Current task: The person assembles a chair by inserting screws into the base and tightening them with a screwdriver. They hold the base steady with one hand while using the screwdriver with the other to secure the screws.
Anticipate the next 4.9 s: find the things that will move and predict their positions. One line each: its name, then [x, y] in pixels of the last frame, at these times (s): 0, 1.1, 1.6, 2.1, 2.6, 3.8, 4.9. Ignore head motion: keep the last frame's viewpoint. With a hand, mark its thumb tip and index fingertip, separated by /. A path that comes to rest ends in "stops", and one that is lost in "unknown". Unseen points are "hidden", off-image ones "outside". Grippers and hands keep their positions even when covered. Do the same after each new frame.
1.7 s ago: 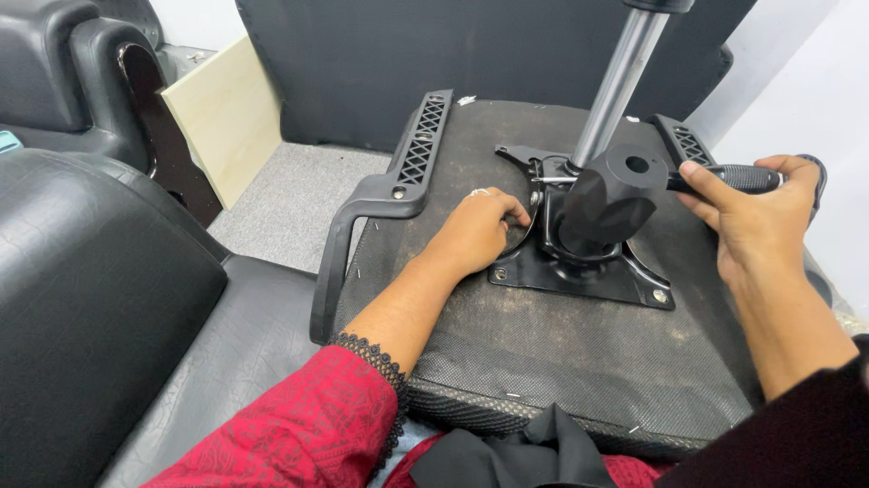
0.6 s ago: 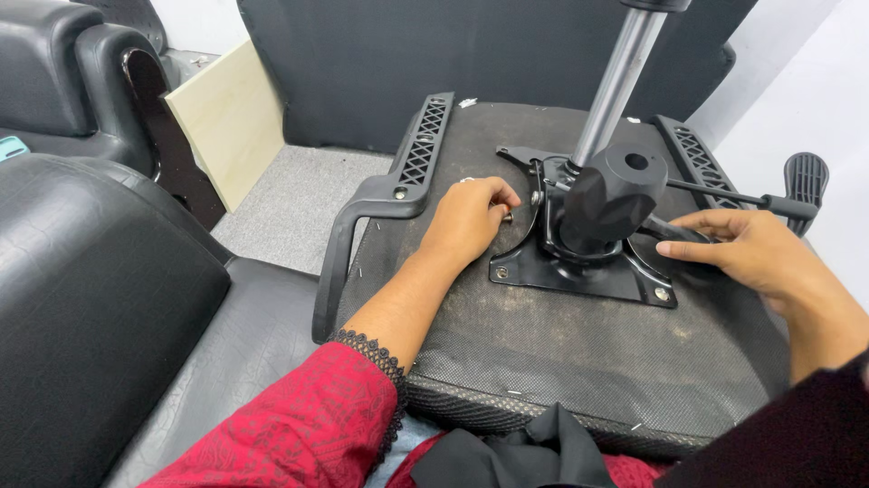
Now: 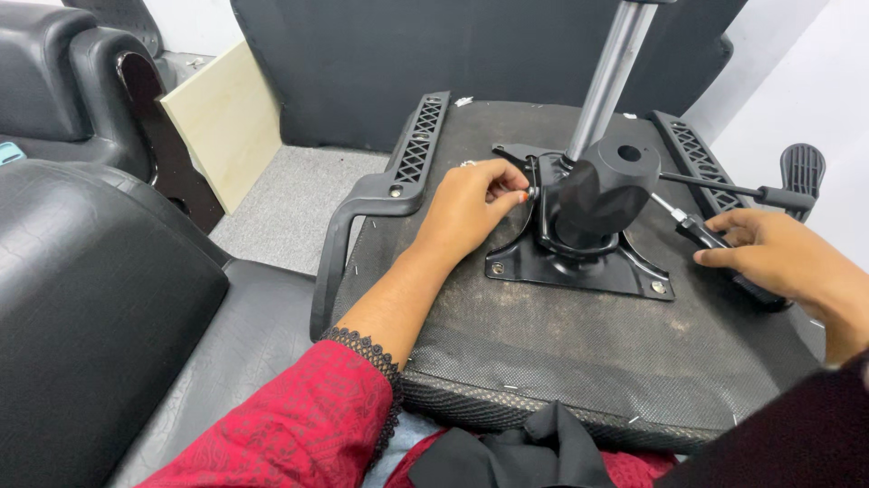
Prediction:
black-handled screwdriver: [706, 239] [688, 234] [687, 234] [686, 234] [713, 212] [822, 170] [799, 155]
silver screw: [525, 194] [504, 265] stops
left hand: [523, 198]/[520, 188] [514, 273]/[509, 260] [501, 264]/[509, 244] [497, 252]/[504, 237] [498, 257]/[496, 245] [523, 159]/[523, 160] [519, 158]/[526, 154]
right hand: [700, 257]/[710, 229] [666, 253]/[685, 227] [666, 252]/[685, 226] [680, 243]/[688, 219] [756, 212]/[704, 190] [821, 163]/[803, 163] [806, 147]/[766, 162]

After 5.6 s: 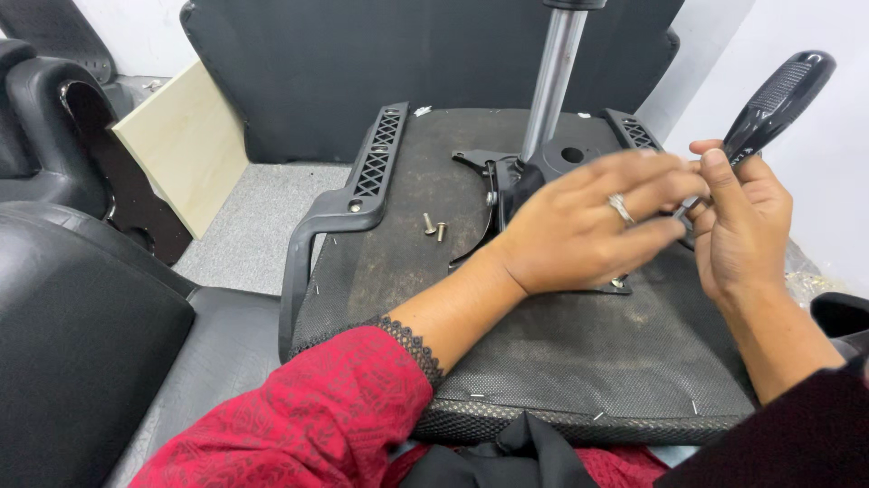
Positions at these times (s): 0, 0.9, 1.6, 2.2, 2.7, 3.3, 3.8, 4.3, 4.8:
black-handled screwdriver: [736, 152] [734, 163] [742, 170] stops
left hand: [664, 239]/[667, 222] [625, 299]/[614, 282] [627, 304]/[605, 286] [629, 297]/[611, 275] [633, 289]/[601, 277] [617, 286]/[607, 283] [606, 287]/[602, 285] [620, 282]/[612, 278] [621, 278]/[614, 278]
right hand: [717, 154]/[697, 151] [710, 170]/[802, 116] [745, 161]/[770, 131] [753, 163]/[778, 135] stops

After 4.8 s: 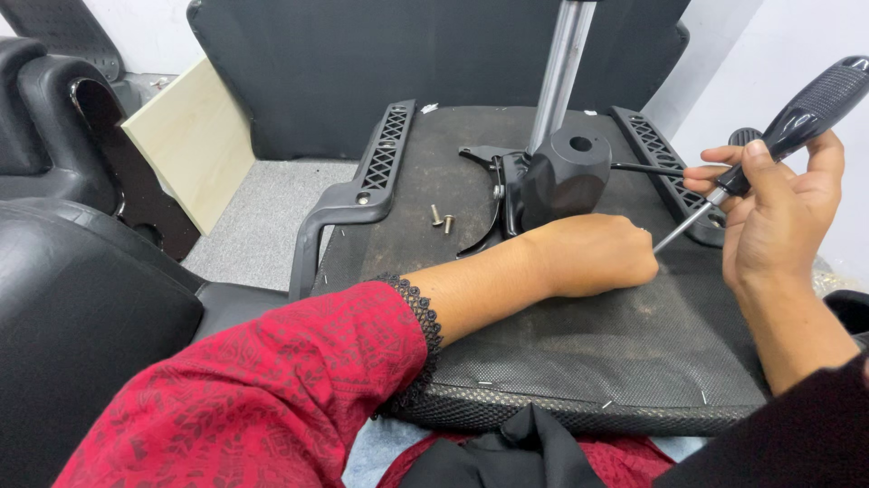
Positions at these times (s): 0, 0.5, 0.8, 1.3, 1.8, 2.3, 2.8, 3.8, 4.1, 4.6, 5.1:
left hand: [625, 269]/[618, 270] [628, 267]/[629, 264] [627, 272]/[620, 267] [635, 285]/[632, 262] [635, 291]/[630, 258] [640, 287]/[633, 264] [646, 286]/[636, 266] [658, 258]/[661, 254] [662, 262]/[661, 258] [651, 261]/[661, 261] [666, 259]/[671, 253]

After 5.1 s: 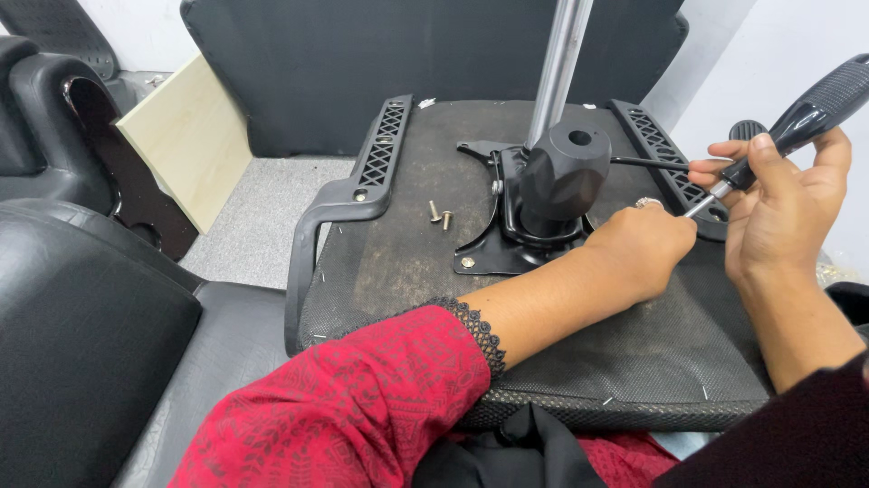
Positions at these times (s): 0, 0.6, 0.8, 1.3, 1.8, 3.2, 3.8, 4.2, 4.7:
black-handled screwdriver: [754, 159] [753, 159] [755, 158] [756, 158] [755, 157] [664, 139] [710, 140] [699, 141] [717, 144]
left hand: [664, 254]/[670, 247] [647, 244]/[649, 242] [630, 263]/[636, 253] [639, 272]/[656, 252] [652, 247]/[657, 246] [615, 260]/[616, 246] [623, 262]/[615, 251] [619, 258]/[618, 254] [613, 259]/[619, 249]
right hand: [758, 147]/[791, 120] [756, 145]/[791, 120] [760, 146]/[792, 119] [759, 147]/[791, 120] [757, 147]/[790, 120] [660, 152]/[708, 74] [673, 157]/[691, 132] [698, 153]/[683, 143] [684, 155]/[689, 148]

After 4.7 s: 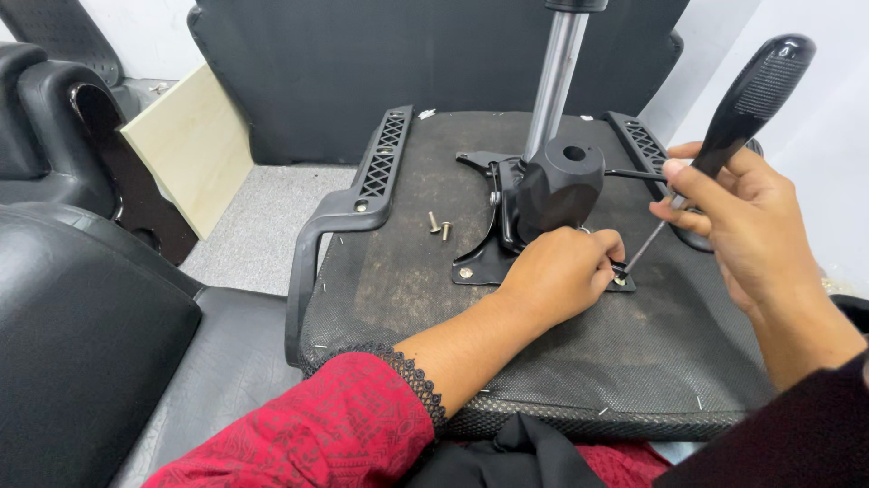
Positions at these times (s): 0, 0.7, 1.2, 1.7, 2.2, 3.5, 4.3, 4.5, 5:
black-handled screwdriver: [709, 160] [759, 167] [778, 189] [775, 191] [757, 194] [751, 171] [747, 173] stops
left hand: [608, 271]/[614, 261] [620, 283]/[632, 247] [623, 278]/[637, 267] [616, 284]/[609, 276] [617, 284]/[635, 270] [603, 216]/[556, 140] stops
right hand: [677, 170]/[682, 163] [750, 147]/[759, 148] [781, 168]/[773, 178] [765, 170]/[770, 181] [764, 175]/[768, 164] [735, 167]/[742, 152] [694, 173]/[716, 167] [750, 132]/[732, 149] [727, 187]/[735, 144]

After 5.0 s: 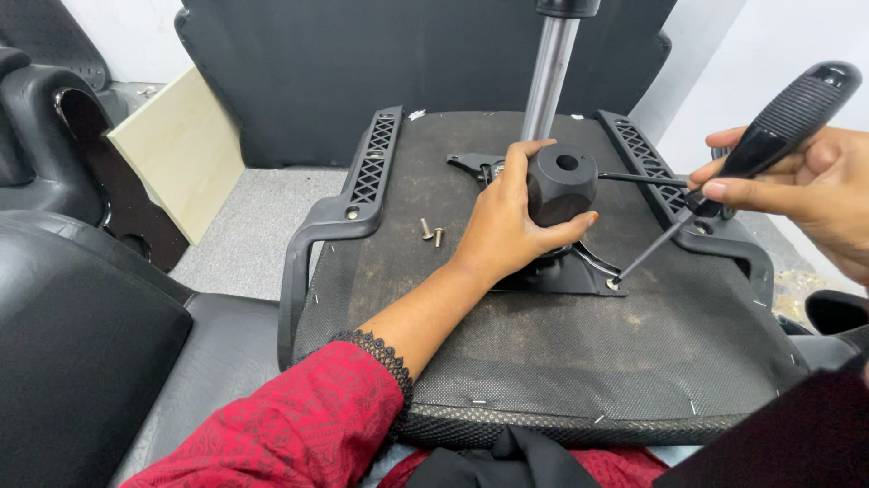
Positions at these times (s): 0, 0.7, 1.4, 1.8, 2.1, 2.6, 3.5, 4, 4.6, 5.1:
black-handled screwdriver: [733, 172] [723, 169] [731, 168] [731, 166] [724, 167] [734, 169] [746, 180] [743, 181] [711, 164] [707, 161]
right hand: [716, 187]/[723, 144] [733, 160]/[794, 45] [735, 155]/[792, 53] [726, 152]/[797, 59] [724, 155]/[788, 48] [773, 137]/[814, 65] [837, 115]/[792, 158] [825, 126]/[765, 150] [769, 90]/[789, 41] [748, 115]/[785, 33]

